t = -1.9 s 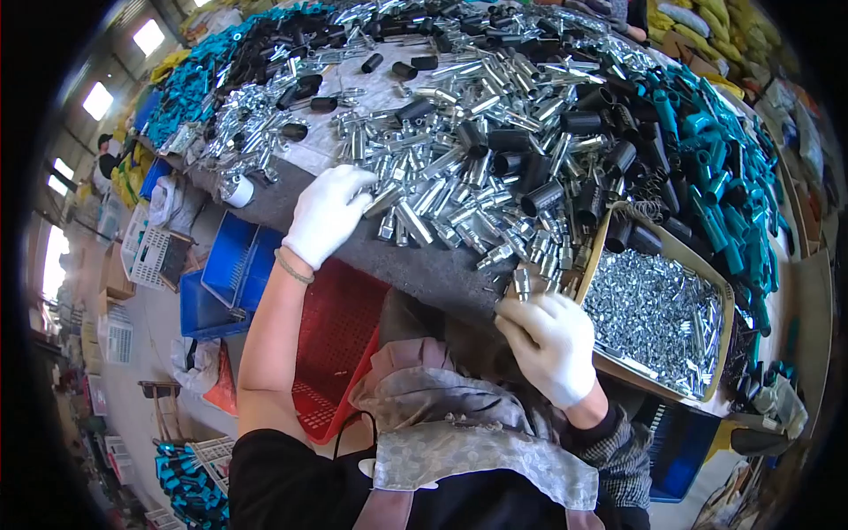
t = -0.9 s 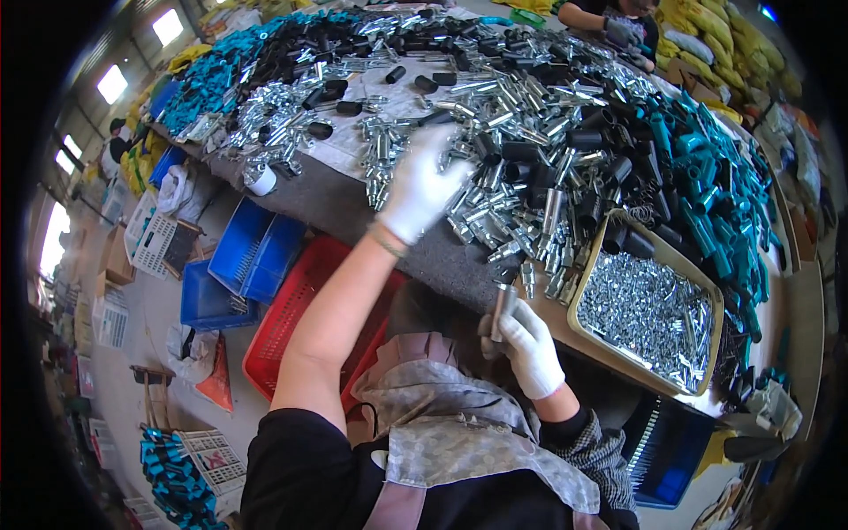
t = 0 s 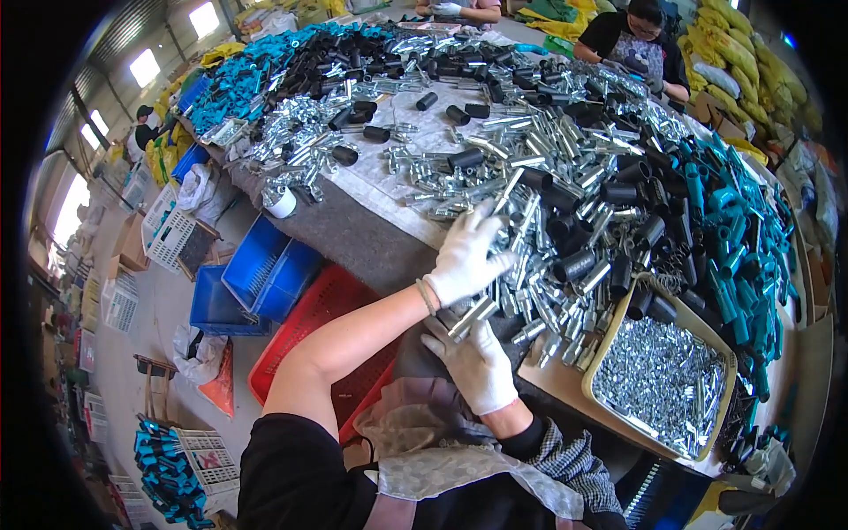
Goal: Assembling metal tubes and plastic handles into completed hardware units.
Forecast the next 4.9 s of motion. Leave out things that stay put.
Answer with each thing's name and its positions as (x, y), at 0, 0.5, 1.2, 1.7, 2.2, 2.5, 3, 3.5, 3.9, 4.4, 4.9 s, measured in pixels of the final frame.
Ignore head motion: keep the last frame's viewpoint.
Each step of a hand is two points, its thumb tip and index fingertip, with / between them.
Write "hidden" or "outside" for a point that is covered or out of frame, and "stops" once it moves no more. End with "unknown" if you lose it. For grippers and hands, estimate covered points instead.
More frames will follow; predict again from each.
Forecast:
wide silver metal tube: (472, 319) (468, 333) (466, 308) (460, 318) (461, 320) (499, 388) (556, 435) (545, 444) (545, 449) (549, 422) (551, 369)
slotted metal inner shaft: hidden hidden hidden hidden hidden hidden (518, 388) (529, 435) (565, 464) (560, 453) (584, 412)
left hand: (512, 258)/(502, 222) (420, 129)/(411, 122) (455, 214)/(446, 203) (392, 151)/(375, 148) (434, 225)/(428, 209) (451, 223)/(445, 199) (491, 386)/(500, 367) (534, 440)/(551, 395) (558, 478)/(574, 453) (555, 443)/(563, 423) (559, 372)/(558, 317)
right hand: (485, 319)/(452, 295) (482, 337)/(449, 317) (477, 311)/(455, 291) (468, 323)/(446, 298) (470, 326)/(450, 299) (508, 400)/(490, 397) (544, 449)/(548, 432) (542, 459)/(536, 438) (562, 465)/(549, 441) (645, 336)/(659, 329) (668, 416)/(660, 403)

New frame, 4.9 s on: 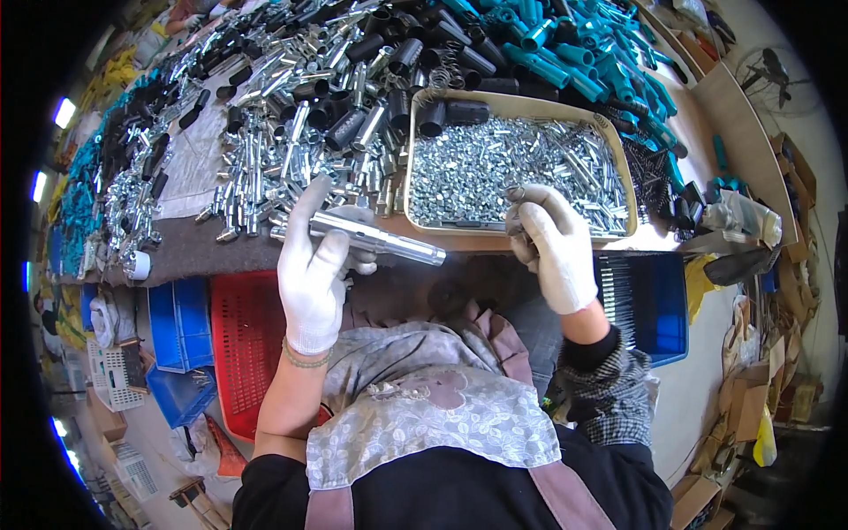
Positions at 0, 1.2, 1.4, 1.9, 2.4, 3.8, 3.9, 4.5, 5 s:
wide silver metal tube: (342, 231) (325, 265) (322, 271) (387, 282) (427, 279) (457, 326) (465, 327) (460, 313) (444, 312)
slotted metal inner shaft: (413, 250) (370, 294) (363, 301) (435, 305) (467, 303) (485, 325) (496, 327) (492, 305) (487, 303)
dark coil spring: (517, 201) (468, 244) (430, 297) (447, 311) (472, 306) (490, 326) (505, 329) (502, 301) (499, 300)
left hand: (334, 226)/(323, 184) (377, 269)/(369, 259) (320, 240)/(330, 232) (375, 254)/(377, 224) (367, 307)/(355, 310) (468, 341)/(476, 312) (475, 339)/(480, 317) (471, 323)/(468, 299) (459, 323)/(467, 295)
right hand: (524, 201)/(509, 194) (475, 272)/(471, 235) (449, 318)/(436, 291) (450, 320)/(433, 299) (481, 310)/(461, 292) (497, 328)/(485, 313) (514, 332)/(503, 315) (601, 269)/(596, 264) (612, 278)/(613, 269)

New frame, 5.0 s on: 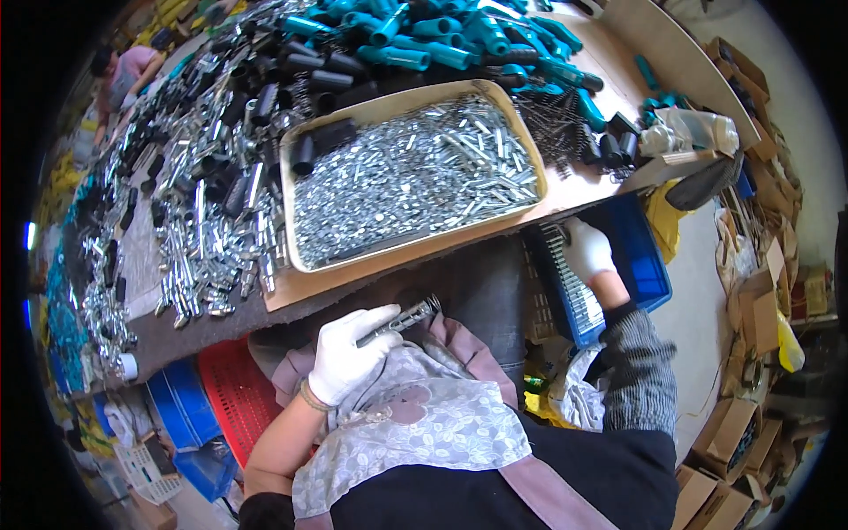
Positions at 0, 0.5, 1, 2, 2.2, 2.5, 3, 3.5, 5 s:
wide silver metal tube: (375, 334) (307, 332) (303, 342) (312, 368) (314, 367) (314, 368) (315, 368) (315, 362) (311, 348)
slotted metal inner shaft: (416, 313) (327, 293) (324, 304) (346, 342) (348, 341) (350, 341) (353, 341) (352, 328) (339, 323)
dark coil spring: (428, 306) (336, 273) (332, 284) (359, 331) (363, 331) (364, 331) (364, 334) (364, 317) (350, 314)
thin metal rod: hidden (353, 329) (345, 335) (387, 316) (389, 317) (390, 313) (380, 323) (377, 308) hidden
left hand: (394, 340)/(393, 311) (333, 342)/(304, 296) (321, 345)/(308, 308) (335, 368)/(321, 336) (337, 369)/(326, 338) (337, 369)/(328, 340) (339, 369)/(330, 339) (337, 360)/(328, 332) (329, 352)/(317, 326)
right hand: (567, 240)/(566, 230) (368, 335)/(356, 316) (362, 339)/(359, 327) (390, 328)/(391, 312) (390, 329)/(391, 314) (390, 326)/(389, 311) (373, 344)/(375, 320) (383, 315)/(374, 289) (503, 93)/(499, 90)

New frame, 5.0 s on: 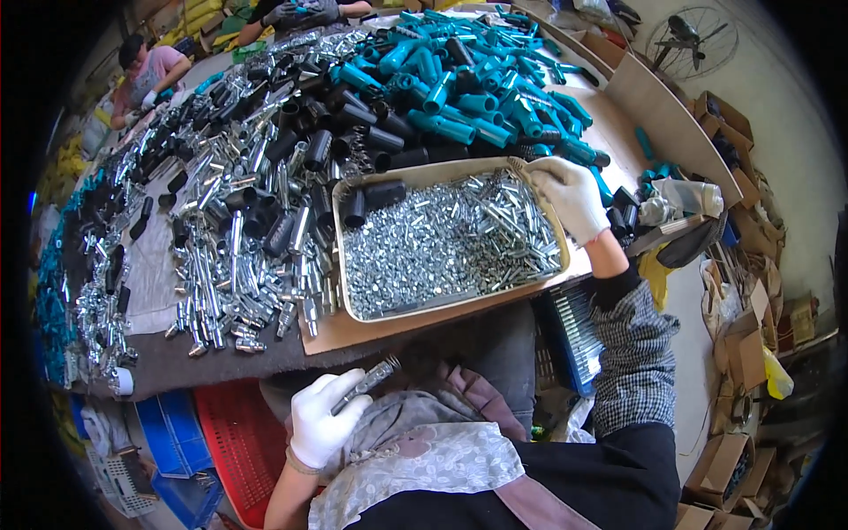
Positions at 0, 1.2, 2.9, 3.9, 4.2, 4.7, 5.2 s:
wide silver metal tube: (350, 395) (370, 409) hidden hidden hidden hidden hidden
teal plastic sleeve: hidden (424, 385) (372, 399) (388, 393) (385, 388) stops
left hand: (366, 399)/(358, 375) (392, 421)/(383, 385) (383, 412)/(370, 379) (372, 415)/(370, 382) (383, 414)/(369, 383) (377, 407)/(361, 376) (374, 407)/(362, 374)
right hand: (533, 175)/(528, 172) (444, 389)/(430, 366) (397, 384)/(388, 383) (376, 370)/(386, 358) (404, 274)/(409, 260) (402, 258)/(408, 250) (396, 316)/(400, 309)

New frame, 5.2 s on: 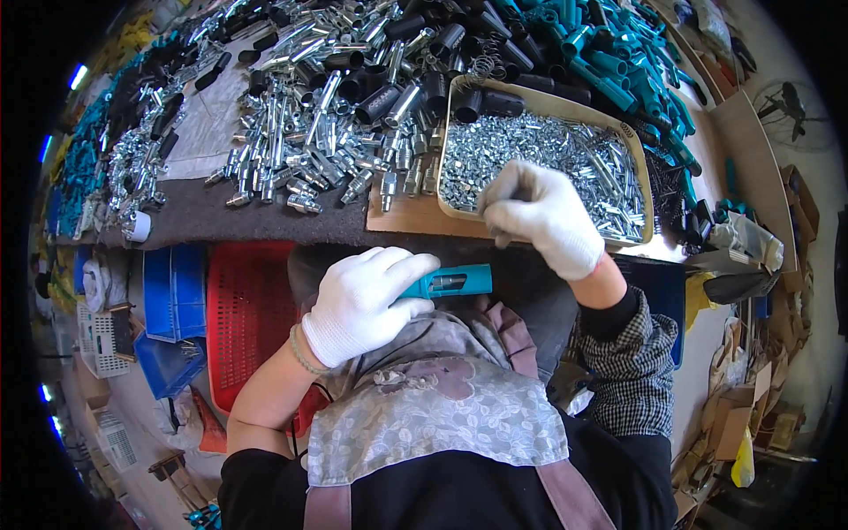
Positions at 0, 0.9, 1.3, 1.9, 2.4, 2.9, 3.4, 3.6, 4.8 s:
wide silver metal tube: hidden hidden hidden hidden (409, 323) (367, 313) (331, 303) (329, 289) hidden
teal plastic sleeve: (445, 282) (438, 292) (435, 301) (442, 269) (432, 237) (440, 221) (329, 218) (325, 204) (518, 277)
black plastic grip sleeve: (378, 105) (378, 105) (378, 105) (378, 105) (378, 105) (378, 105) hidden hidden (517, 276)
small metal pin: hidden (452, 293) (450, 284) (448, 271) (424, 237) (435, 226) hidden hidden hidden
left hand: (424, 307)/(431, 264) (422, 312)/(441, 237) (442, 325)/(439, 255) (428, 304)/(422, 261) (419, 271)/(423, 233) (423, 266)/(425, 226) (309, 235)/(331, 218) (301, 220)/(324, 205) (534, 312)/(519, 260)
right hand: (491, 216)/(496, 211) (446, 313)/(443, 272) (458, 312)/(450, 281) (519, 166)/(519, 159) (436, 261)/(444, 250) (415, 249)/(424, 219) (377, 108)/(372, 103) (377, 131)/(371, 111) (607, 139)/(611, 143)

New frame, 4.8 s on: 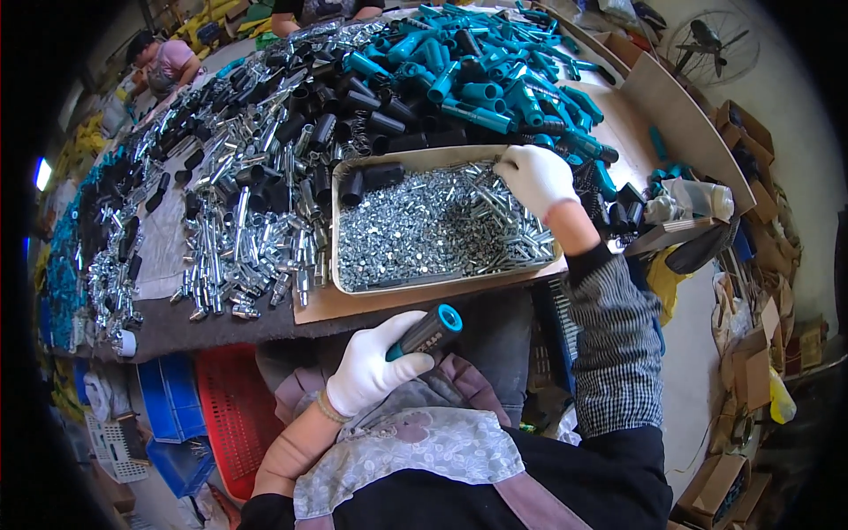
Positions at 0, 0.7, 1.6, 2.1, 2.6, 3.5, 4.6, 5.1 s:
teal plastic sleeve: (423, 335) (377, 325) (381, 324) (380, 317) (382, 310) (380, 314) (369, 334) (354, 359)
black plastic grip sleeve: (428, 333) (385, 319) (390, 319) (389, 313) (392, 305) (386, 312) (382, 326) (366, 354)
teal and black pistol handle: hidden hidden hidden hidden hidden hidden (429, 235) (446, 345)
left hand: (438, 364)/(427, 318) (391, 349)/(377, 310) (398, 352)/(380, 304) (399, 347)/(378, 295) (396, 339)/(381, 290) (396, 343)/(376, 288) (385, 362)/(365, 308) (360, 386)/(351, 334)
right hand: (495, 168)/(504, 169) (524, 170)/(516, 170) (507, 182)/(516, 177) (515, 192)/(523, 185) (445, 252)/(445, 246) (518, 103)/(536, 95) (420, 303)/(424, 236) (422, 369)/(404, 322)

